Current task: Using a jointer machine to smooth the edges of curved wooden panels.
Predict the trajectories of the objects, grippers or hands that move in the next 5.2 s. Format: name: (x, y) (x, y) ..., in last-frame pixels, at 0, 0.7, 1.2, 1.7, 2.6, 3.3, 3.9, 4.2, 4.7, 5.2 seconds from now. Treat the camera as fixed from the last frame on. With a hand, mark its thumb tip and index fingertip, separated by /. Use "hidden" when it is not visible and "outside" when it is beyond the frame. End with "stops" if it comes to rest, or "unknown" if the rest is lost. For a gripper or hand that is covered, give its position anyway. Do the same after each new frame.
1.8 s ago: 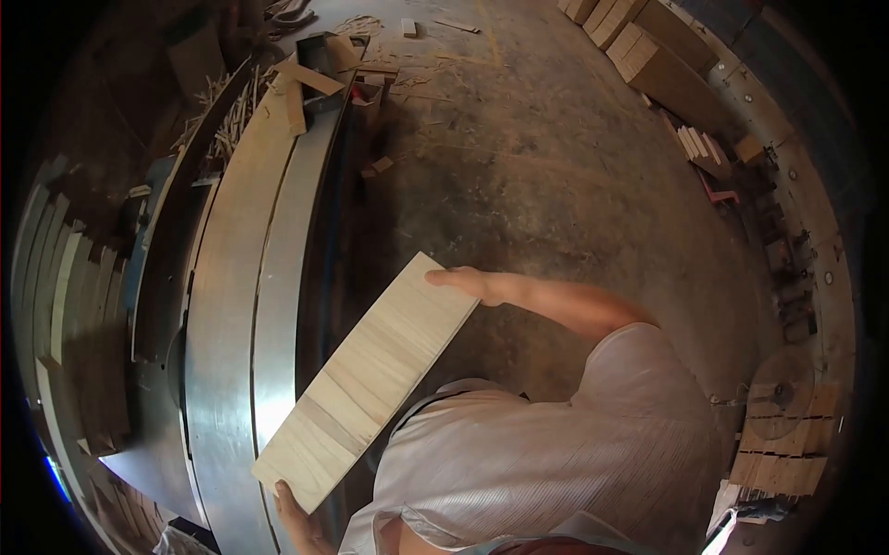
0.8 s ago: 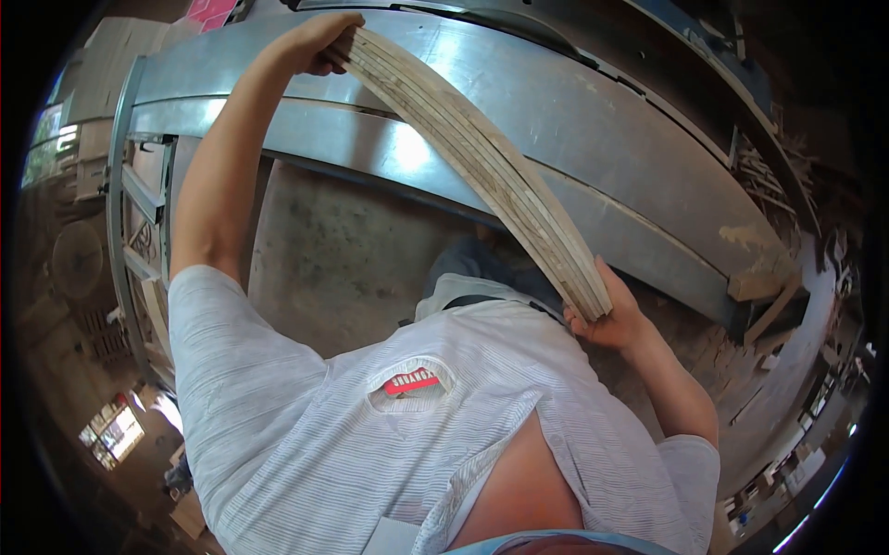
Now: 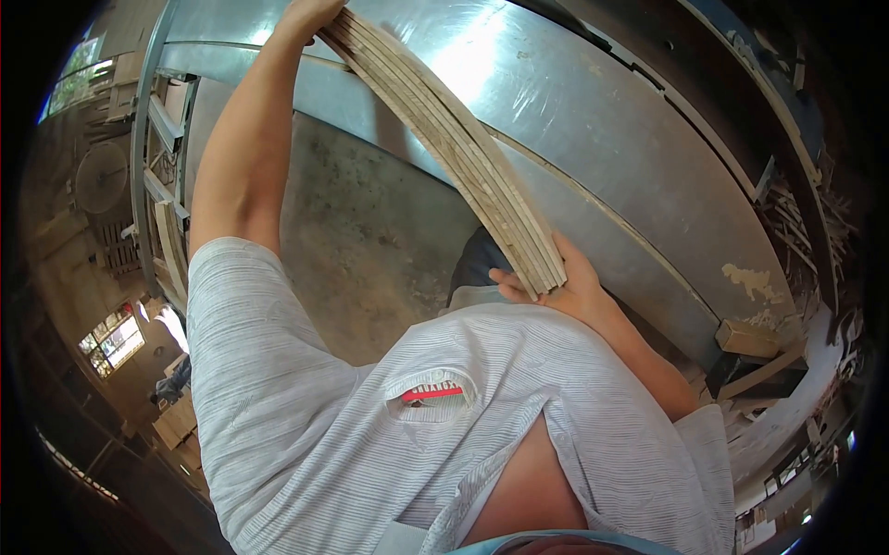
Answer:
stack of light wooden panels: (456, 143) (451, 142) (447, 147) (454, 147) (522, 221) (586, 236) (679, 232) (730, 203) (723, 141) (722, 128)
left hand: (332, 4)/(340, 17) outside/(343, 14) outside/(328, 9) outside/(325, 17) (311, 210)/(330, 160) (337, 152)/(364, 112) (495, 139)/(521, 119) (672, 159)/(671, 155) (700, 120)/(673, 133) (700, 104)/(682, 121)
right hand: (554, 230)/(512, 240) (553, 230)/(515, 230) (545, 225)/(514, 225) (545, 221)/(511, 222) (716, 336)/(727, 294) (700, 346)/(736, 302) (762, 323)/(770, 305) (788, 298)/(777, 282) (790, 224)/(769, 214) (790, 200)/(773, 192)

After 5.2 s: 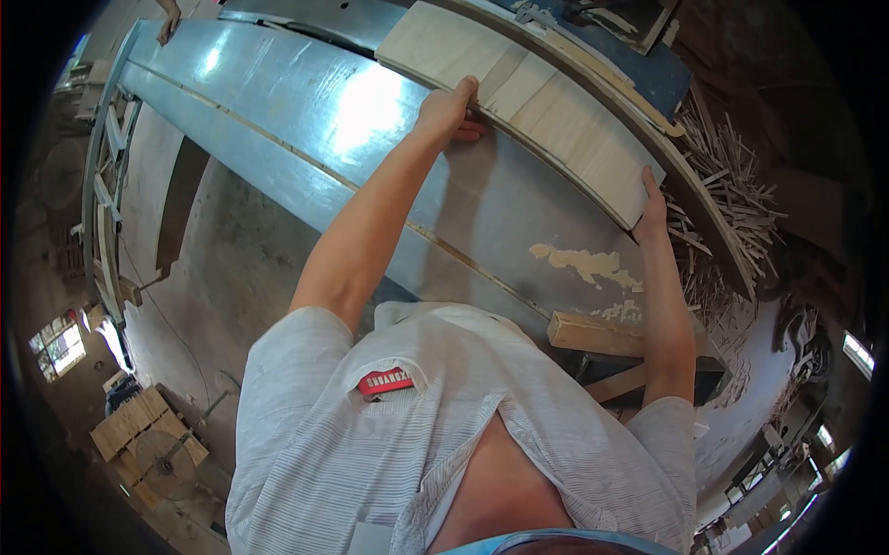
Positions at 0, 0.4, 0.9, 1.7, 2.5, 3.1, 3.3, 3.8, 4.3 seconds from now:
stack of light wooden panels: (528, 103) (544, 102) (524, 90) (501, 72) (501, 69) (495, 70) (495, 71) (529, 88) (518, 82)
left hand: (475, 80)/(473, 105) (497, 85)/(492, 112) (469, 93)/(455, 89) (461, 113)/(432, 74) (452, 115)/(437, 78) (460, 114)/(437, 76) (469, 111)/(435, 74) (506, 93)/(451, 83) (485, 86)/(432, 78)
right hand: (646, 166)/(631, 168) (644, 181)/(669, 184) (532, 169)/(551, 132) (557, 158)/(572, 107) (549, 152)/(578, 108) (542, 145)/(571, 105) (537, 142)/(563, 106) (633, 186)/(665, 185) (636, 181)/(630, 196)

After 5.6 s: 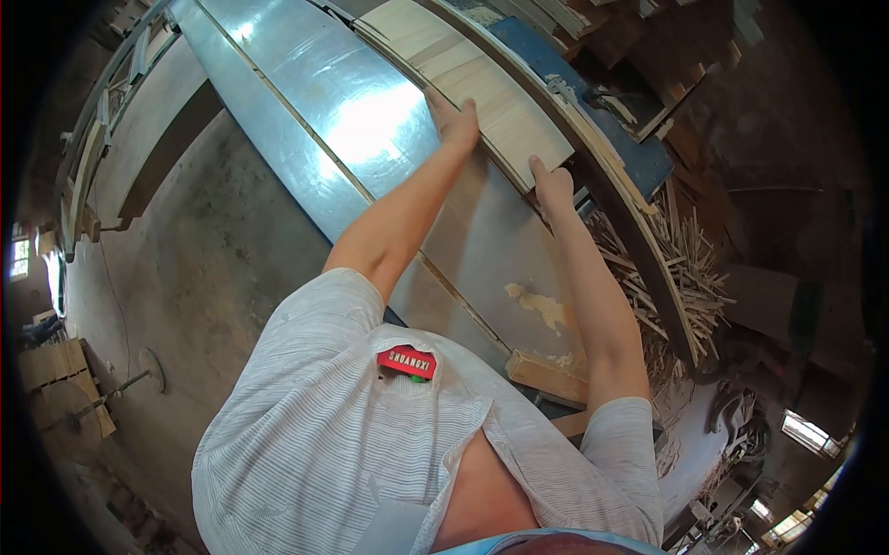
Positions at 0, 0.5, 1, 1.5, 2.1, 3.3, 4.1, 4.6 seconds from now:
stack of light wooden panels: (472, 80) (450, 72) (449, 65) (456, 70) (466, 73) (444, 67) (432, 56) (437, 57)
right hand: (533, 159)/(541, 178) (508, 136)/(516, 150) (496, 124)/(503, 140) (532, 198)/(537, 191) (484, 152)/(515, 132) (510, 114)/(496, 88) (495, 87)/(480, 68) (502, 90)/(486, 70)

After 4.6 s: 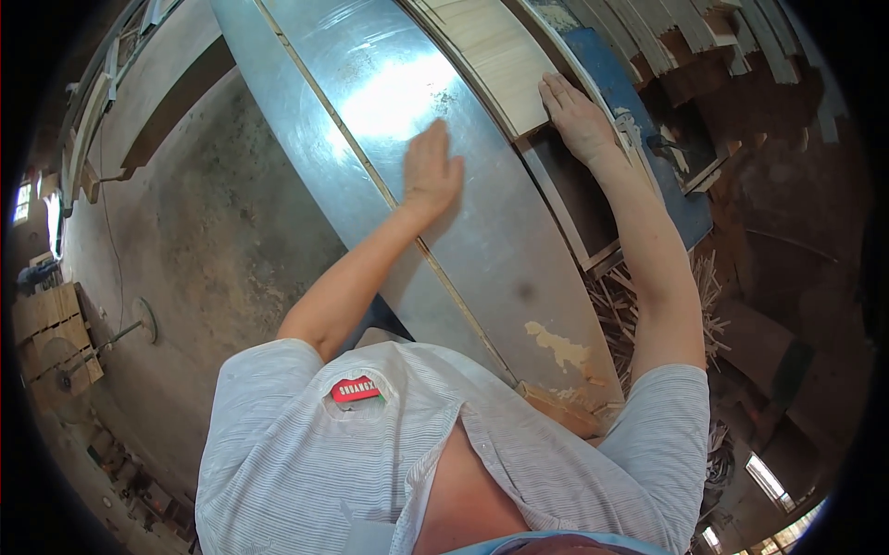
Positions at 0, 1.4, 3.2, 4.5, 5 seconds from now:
stack of light wooden panels: (493, 53) (448, 0) hidden outside outside
thin wood offcut strip: hidden hidden (417, 46) (421, 66) (423, 134)
left hand: (456, 157)/(442, 122) (373, 179)/(373, 155) (305, 7)/outside (275, 38)/(283, 27) (276, 38)/(284, 25)
right hand: (559, 106)/(545, 80) (484, 6)/outside (345, 264)/(346, 258) (366, 54)/(379, 47) (445, 119)/(458, 117)

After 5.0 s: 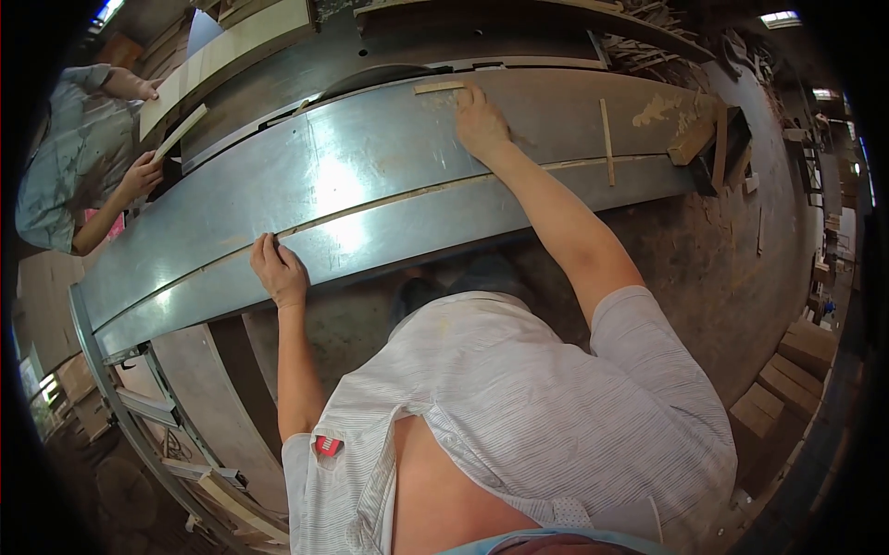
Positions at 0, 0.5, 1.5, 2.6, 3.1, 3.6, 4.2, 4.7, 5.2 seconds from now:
thin wood offcut strip: (456, 135) (515, 158) (573, 141) hidden hidden hidden hidden hidden hidden
short wood offcut strip: (440, 87) (438, 127) hidden hidden hidden hidden hidden hidden hidden
thin wood offcut strip: (607, 142) (607, 142) (593, 159) hidden hidden hidden hidden hidden hidden
left hand: (282, 247)/(271, 235) (273, 257)/(262, 243) (568, 157)/(555, 150) (448, 321)/(434, 306) (434, 351)/(422, 340) (433, 382)/(421, 378) (446, 401)/(440, 399) (427, 413)/(423, 409) (421, 424)/(418, 421)
right hand: (461, 109)/(461, 99) (460, 143)/(461, 135) (614, 156)/(607, 156) (501, 256)/(492, 250) (464, 300)/(458, 293) (440, 326)/(432, 320) (442, 329)/(436, 324) (428, 356)/(423, 350) (398, 386)/(396, 381)

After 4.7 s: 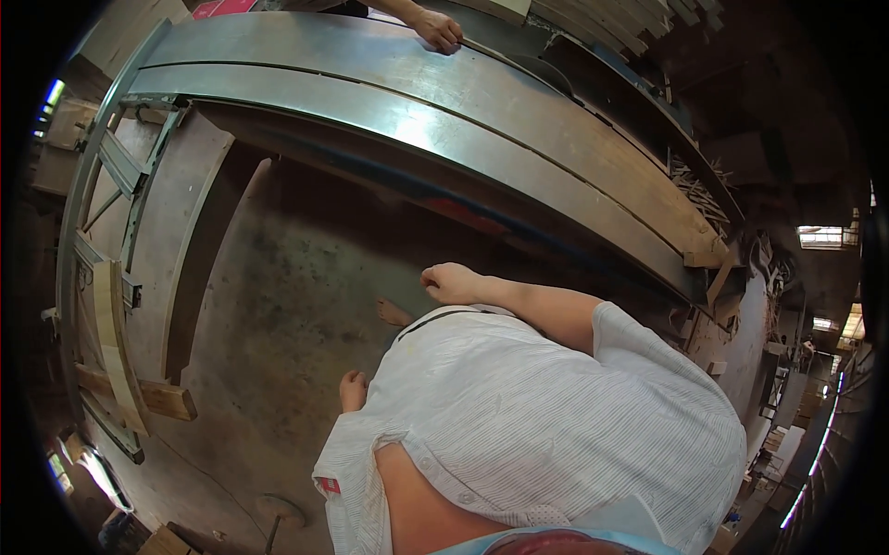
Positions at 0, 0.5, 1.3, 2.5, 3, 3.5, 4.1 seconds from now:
stack of light wooden panels: (117, 347) (117, 347) (117, 347) (130, 354) (110, 348) (193, 252) (358, 231)
left hand: (361, 375)/(356, 372) (339, 390)/(336, 389) (301, 383)/(302, 384) (153, 432)/(167, 428) (130, 432)/(134, 417) (118, 297)/(133, 285) (234, 170)/(255, 177)
right hand: (429, 291)/(425, 286) (375, 307)/(373, 304) (283, 280)/(285, 278) (108, 267)/(130, 265) (126, 218)/(135, 207) (307, 203)/(319, 201) (501, 284)/(478, 286)

